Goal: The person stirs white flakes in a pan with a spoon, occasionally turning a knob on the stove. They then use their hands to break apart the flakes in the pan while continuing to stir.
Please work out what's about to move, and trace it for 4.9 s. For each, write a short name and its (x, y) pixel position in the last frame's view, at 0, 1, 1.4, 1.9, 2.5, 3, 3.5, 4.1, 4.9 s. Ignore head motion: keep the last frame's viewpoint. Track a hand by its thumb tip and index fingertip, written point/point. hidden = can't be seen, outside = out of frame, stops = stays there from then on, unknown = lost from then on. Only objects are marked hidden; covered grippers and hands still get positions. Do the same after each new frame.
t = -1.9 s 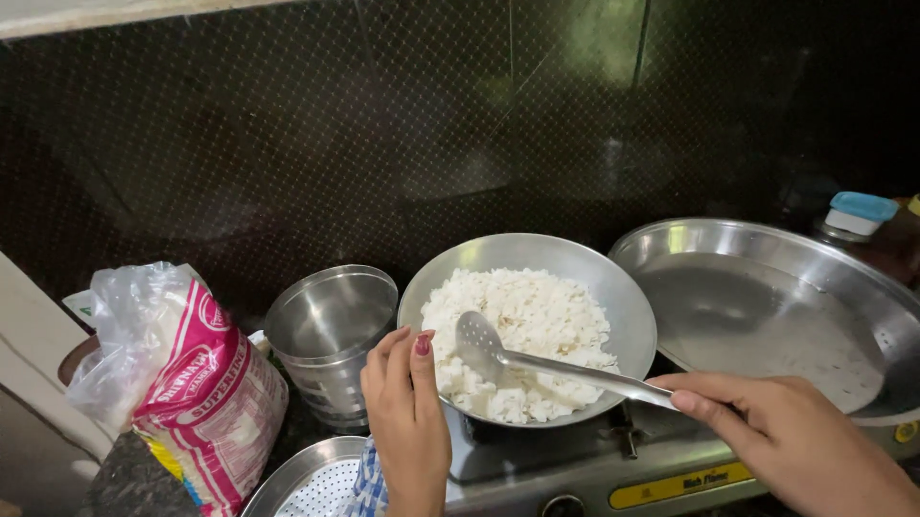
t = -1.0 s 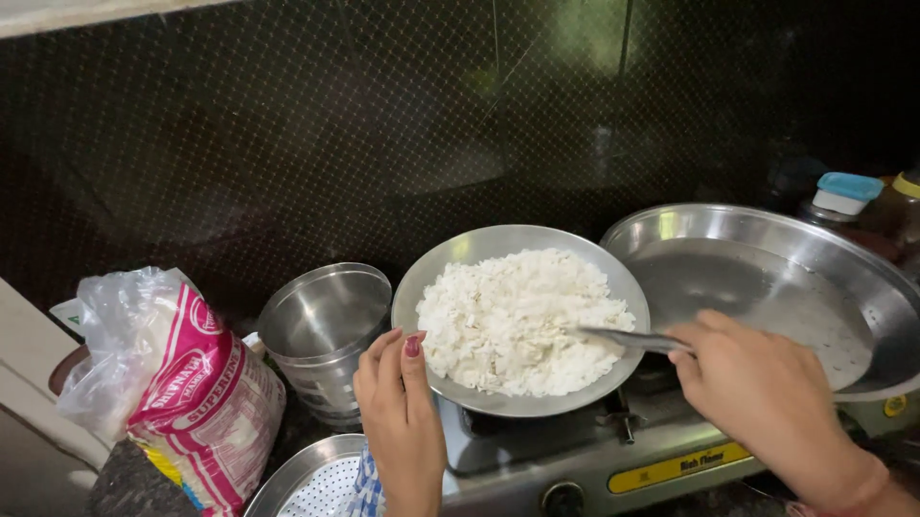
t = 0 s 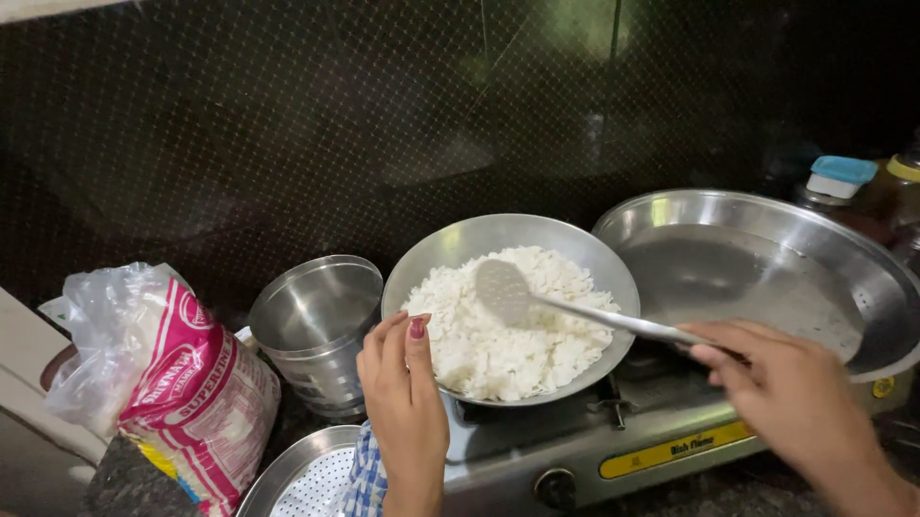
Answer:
perforated steel spoon: (597, 316) (619, 335) stops
black stove knob: (555, 488) (555, 488) (586, 493) outside outside outside outside outside outside
left hand: (412, 329)/(425, 323) (531, 372)/(524, 370) (578, 461)/(572, 455) (582, 500)/(577, 491) (583, 515)/(576, 503) (584, 510)/(582, 502) outside/(592, 515) outside outside
right hand: (699, 363)/(689, 338) (714, 404)/(711, 376) (578, 515)/(583, 485) outside/(574, 490) outside/(567, 495) outside/(582, 493) outside/(586, 510) outside outside

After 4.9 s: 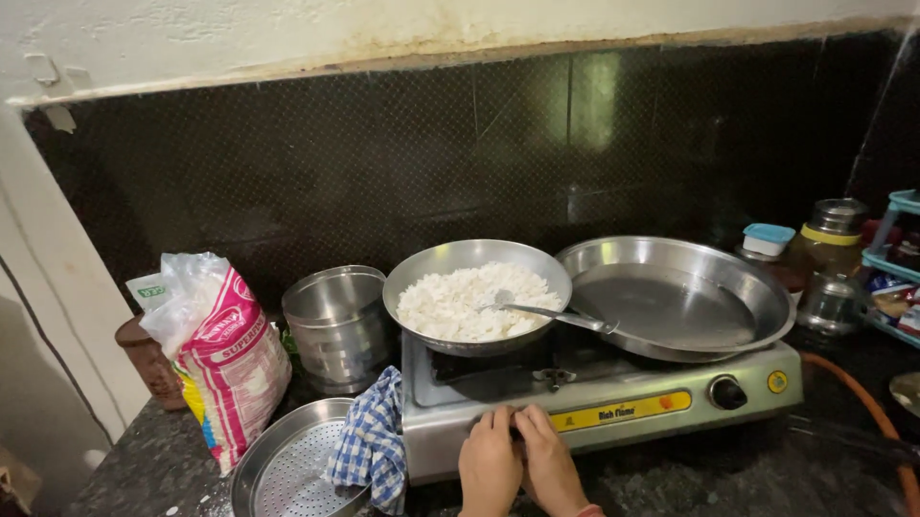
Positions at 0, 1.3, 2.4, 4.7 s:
left hand: (513, 439)/(509, 414) (510, 427)/(506, 401) (504, 434)/(499, 404) (491, 414)/(483, 410)
right hand: (515, 445)/(513, 415) (517, 430)/(510, 405) (513, 446)/(506, 418) (535, 335)/(528, 320)

